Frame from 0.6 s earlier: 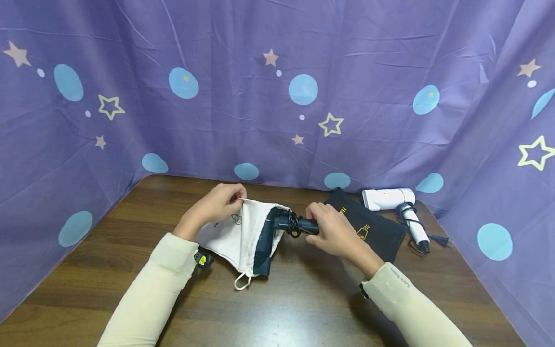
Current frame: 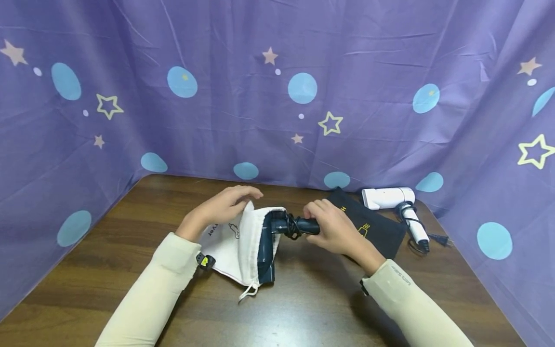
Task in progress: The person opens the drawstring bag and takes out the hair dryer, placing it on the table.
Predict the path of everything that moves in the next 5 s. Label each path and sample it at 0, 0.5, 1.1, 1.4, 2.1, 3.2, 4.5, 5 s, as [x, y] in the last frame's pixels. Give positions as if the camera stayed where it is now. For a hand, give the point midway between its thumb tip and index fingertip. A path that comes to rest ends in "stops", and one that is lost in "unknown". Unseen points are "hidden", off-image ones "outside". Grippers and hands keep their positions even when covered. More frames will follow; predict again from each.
white drawstring bag: [234, 245] [234, 242] [227, 233] [227, 235] [230, 243] [224, 234] stops
dark teal hair dryer: [274, 230] [275, 230] [283, 216] [290, 214] [299, 213] [305, 214] [290, 188] [275, 190]
left hand: [247, 201] [237, 198] [222, 194] [219, 195] [247, 223] [229, 266] [211, 275] [208, 276]
right hand: [301, 228] [302, 227] [318, 219] [325, 218] [329, 220] [337, 220] [308, 202] [291, 202]

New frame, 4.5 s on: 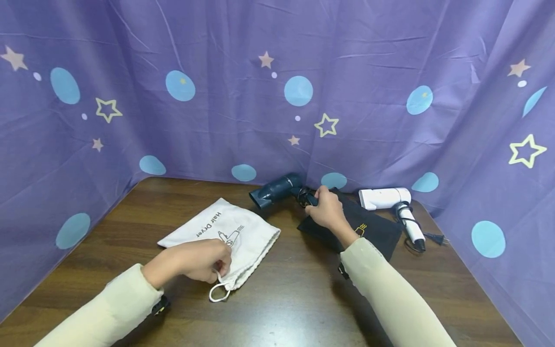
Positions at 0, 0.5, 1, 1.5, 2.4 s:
dark teal hair dryer: [287, 189] [273, 192] [269, 193] stops
right hand: [305, 203] [288, 203] [282, 203] [281, 205] [278, 214]

